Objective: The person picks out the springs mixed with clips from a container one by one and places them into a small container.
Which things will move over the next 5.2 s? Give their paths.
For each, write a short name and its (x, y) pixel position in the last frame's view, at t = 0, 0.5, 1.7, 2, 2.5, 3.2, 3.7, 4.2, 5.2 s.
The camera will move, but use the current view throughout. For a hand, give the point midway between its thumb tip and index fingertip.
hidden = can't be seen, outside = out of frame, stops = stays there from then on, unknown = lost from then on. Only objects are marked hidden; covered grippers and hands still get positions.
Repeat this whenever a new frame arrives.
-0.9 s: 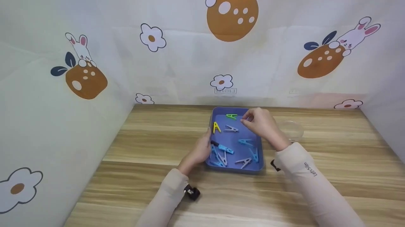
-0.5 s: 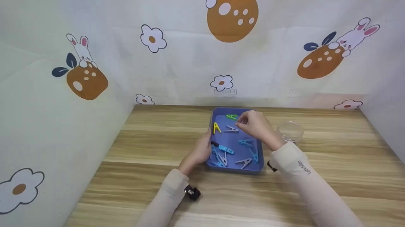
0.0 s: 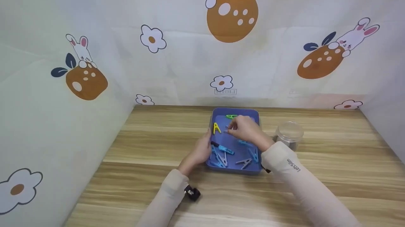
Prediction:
small dark spring: (215, 144) (215, 144) (214, 144) (214, 143) (215, 139) (218, 135) (223, 133) (231, 129) (253, 125)
right hand: (225, 134) (219, 136) (215, 146) (216, 145) (219, 143) (220, 139) (224, 138) (232, 135) (254, 131)

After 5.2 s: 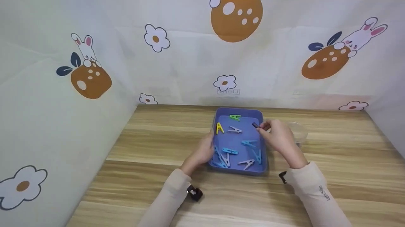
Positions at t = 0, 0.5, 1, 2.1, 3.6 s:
small dark spring: (256, 125) (269, 123) (284, 124) (292, 131) hidden
right hand: (257, 131) (270, 130) (284, 130) (293, 136) unknown

